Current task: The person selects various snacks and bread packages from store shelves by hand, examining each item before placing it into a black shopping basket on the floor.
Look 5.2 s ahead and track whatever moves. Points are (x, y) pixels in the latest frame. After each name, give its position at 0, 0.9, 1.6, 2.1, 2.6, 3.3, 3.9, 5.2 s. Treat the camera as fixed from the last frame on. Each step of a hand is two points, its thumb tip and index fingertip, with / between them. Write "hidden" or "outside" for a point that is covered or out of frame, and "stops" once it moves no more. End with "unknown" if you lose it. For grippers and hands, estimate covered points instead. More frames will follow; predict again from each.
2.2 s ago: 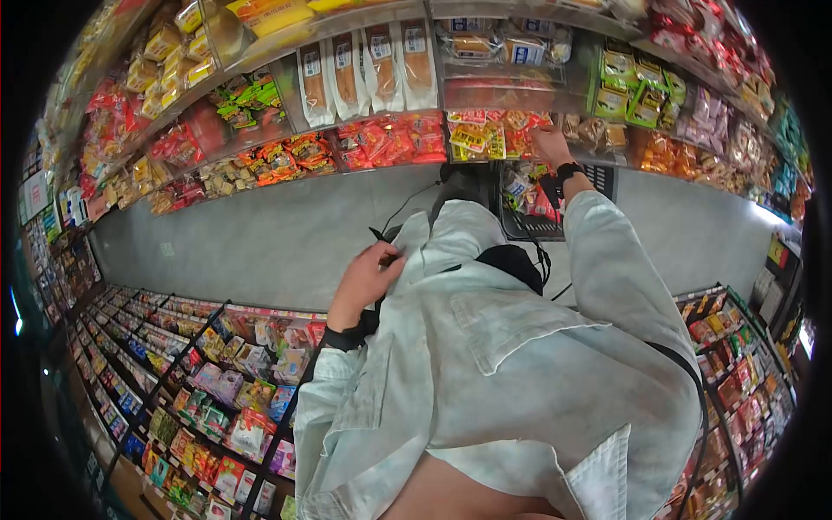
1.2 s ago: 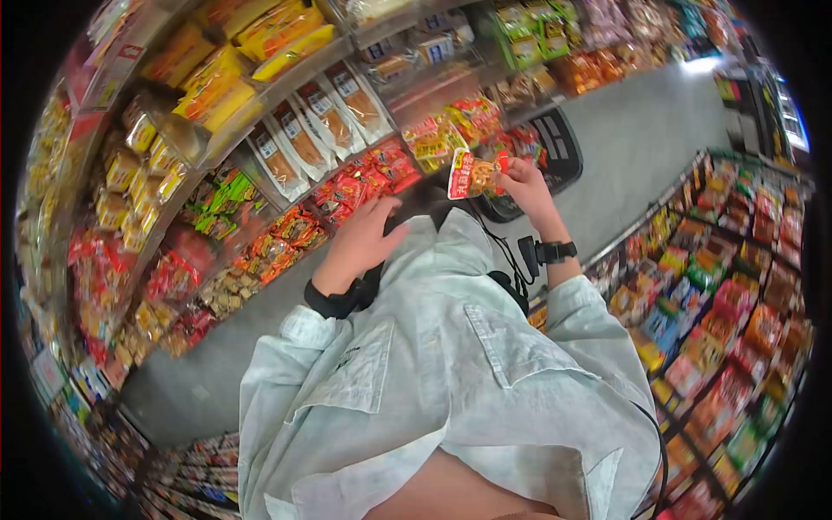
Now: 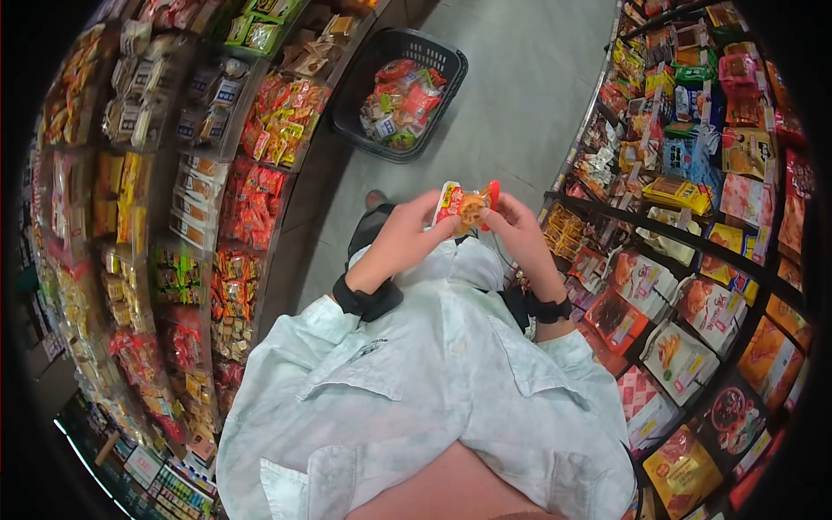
left hand: (456, 220)/(455, 205) (450, 81)/(448, 77) (619, 17)/(619, 16) outside outside outside outside outside
right hand: (480, 212)/(475, 199) (505, 83)/(504, 81) (620, 22)/(618, 25) outside outside outside outside outside

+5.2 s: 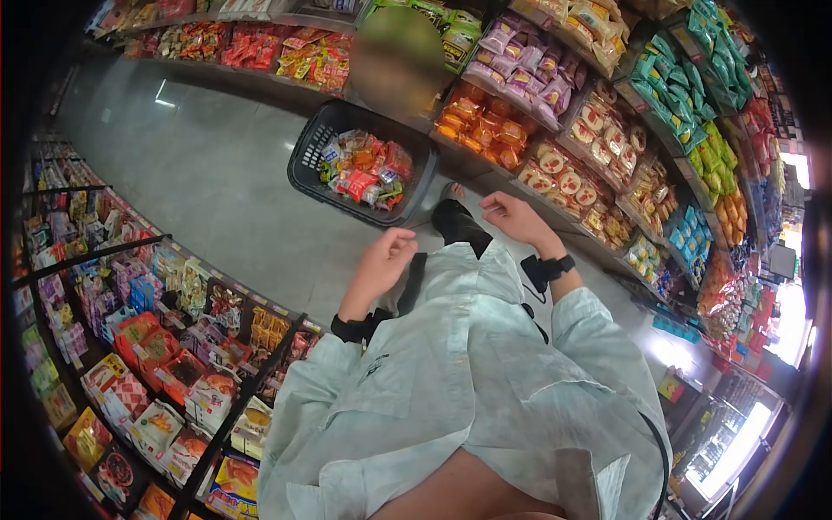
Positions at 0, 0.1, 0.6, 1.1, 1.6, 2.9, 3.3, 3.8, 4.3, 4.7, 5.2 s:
orange wrapped bread: hidden hidden (519, 151) (519, 131) (370, 138) hidden hidden hidden hidden hidden hidden
purple snack packet: hidden hidden hidden hidden hidden (505, 58) (500, 66) (369, 135) hidden hidden hidden
left hand: (409, 246)/(411, 236) (414, 234)/(415, 226) (460, 165)/(448, 159) (472, 153)/(460, 146) (392, 205)/(385, 193) (467, 152)/(452, 140) (457, 155)/(441, 145) (370, 190)/(364, 175) (365, 195)/(362, 182) (399, 189)/(389, 180) (457, 217)/(440, 215)
right hand: (486, 214)/(484, 201) (497, 190)/(496, 181) (510, 146)/(513, 156) (504, 134)/(506, 143) (453, 171)/(457, 165) (500, 63)/(498, 53) (499, 57)/(494, 54) (439, 137)/(433, 119) (454, 167)/(449, 157) (487, 153)/(482, 148) (503, 123)/(503, 123)

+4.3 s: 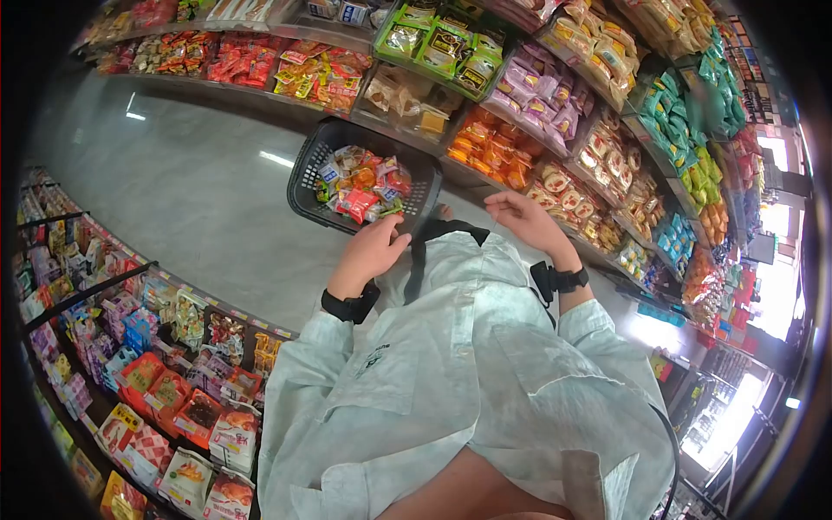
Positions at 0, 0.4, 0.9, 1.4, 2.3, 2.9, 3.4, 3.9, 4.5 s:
orange wrapped bread: hidden hidden (465, 183) (435, 238) (390, 218) stops
left hand: (407, 240)/(398, 224) (438, 231)/(424, 220) (492, 254)/(474, 251) (532, 200)/(515, 172) (396, 267)/(393, 247) (492, 369)/(495, 357) (519, 373)/(521, 360) (545, 225)/(542, 215) (540, 102)/(543, 97)
right hand: (497, 213)/(489, 202) (504, 181)/(498, 176) (511, 146)/(510, 145) (531, 189)/(527, 191) (455, 286)/(448, 270) (499, 384)/(495, 379) (512, 384)/(511, 377) (539, 321)/(538, 315) (577, 257)/(574, 252)

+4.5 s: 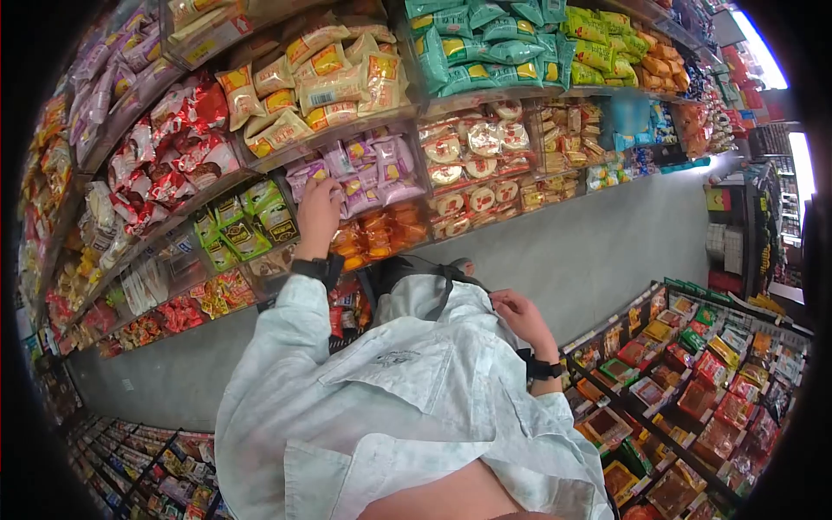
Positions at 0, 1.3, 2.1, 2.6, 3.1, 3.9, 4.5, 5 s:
purple snack packet: (316, 179) (507, 352) (410, 448) (301, 399) hidden hidden hidden hidden
left hand: (338, 197)/(336, 187) (497, 369)/(484, 369) (414, 441)/(406, 438) (348, 418)/(334, 413) (359, 388)/(344, 374) (401, 444)/(395, 433) (439, 430)/(436, 418) (572, 353)/(573, 343)
right hand: (496, 304)/(493, 296) (513, 352)/(517, 342) (412, 461)/(411, 449) (338, 406)/(323, 387) (358, 358)/(351, 348) (413, 445)/(410, 429) (473, 426)/(467, 415) (558, 362)/(553, 351)

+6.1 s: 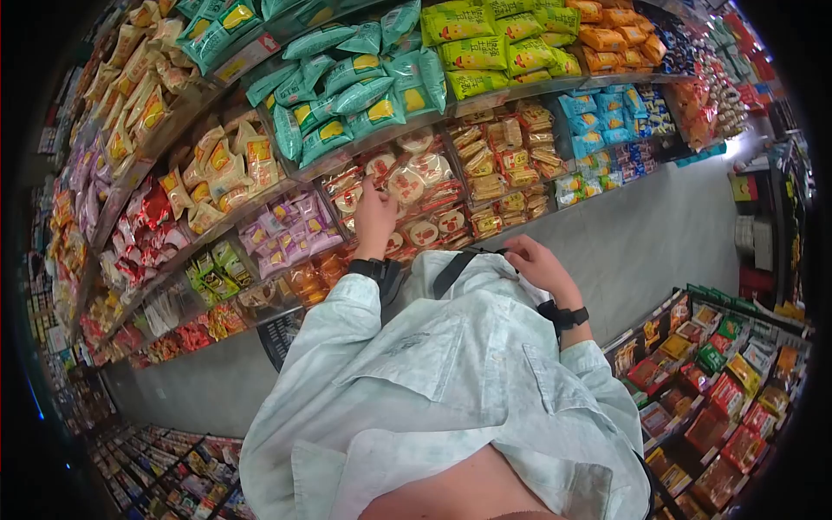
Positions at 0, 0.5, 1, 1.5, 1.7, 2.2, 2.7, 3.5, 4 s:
round white cake in red-printed wrapper: (378, 187) (413, 198) (497, 318) (487, 377) (474, 411) (437, 463) (359, 456) hidden hidden
left hand: (399, 197)/(370, 175) (423, 211)/(406, 209) (504, 329)/(491, 325) (476, 398)/(475, 399) (472, 430)/(471, 429) (437, 473)/(437, 470) (369, 468)/(365, 464) (306, 426)/(303, 417) (339, 439)/(336, 433)
right hand: (508, 258)/(507, 247) (535, 252)/(528, 241) (515, 304)/(506, 300) (492, 361)/(486, 355) (471, 397)/(467, 390) (433, 456)/(435, 452) (348, 449)/(345, 442) (303, 404)/(302, 398) (353, 435)/(353, 425)

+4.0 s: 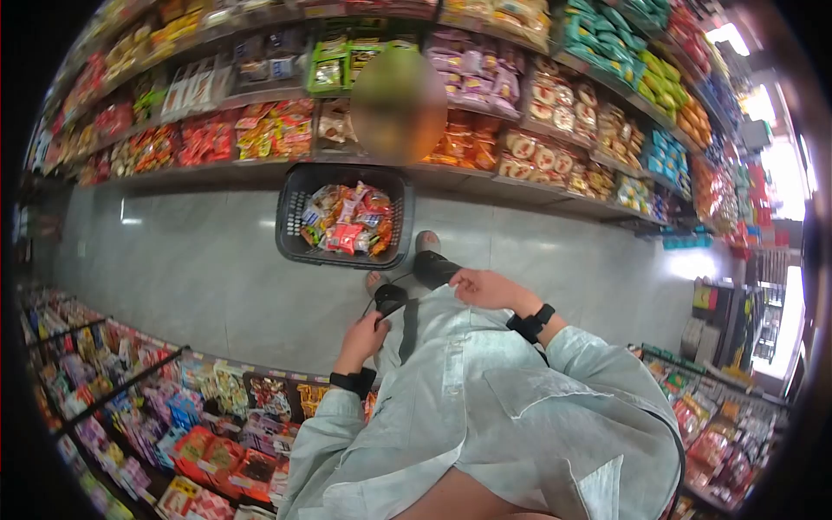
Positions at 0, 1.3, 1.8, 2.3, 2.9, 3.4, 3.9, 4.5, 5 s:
round white cake in red-printed wrapper: hidden (574, 118) (585, 114) (610, 146) (613, 238) (586, 289) (488, 396) (440, 401) (407, 250)
left hand: (387, 322)/(380, 315) (572, 207)/(567, 202) (584, 126)/(571, 104) (603, 156)/(598, 138) (610, 257)/(612, 239) (589, 311)/(584, 288) (479, 408)/(468, 393) (439, 413)/(418, 399) (446, 289)/(411, 267)
right hand: (459, 294)/(455, 285) (611, 255)/(608, 251) (623, 215)/(620, 213) (627, 194)/(622, 193) (614, 255)/(612, 253) (583, 302)/(583, 299) (500, 378)/(498, 377) (444, 382)/(449, 378) (460, 249)/(450, 239)

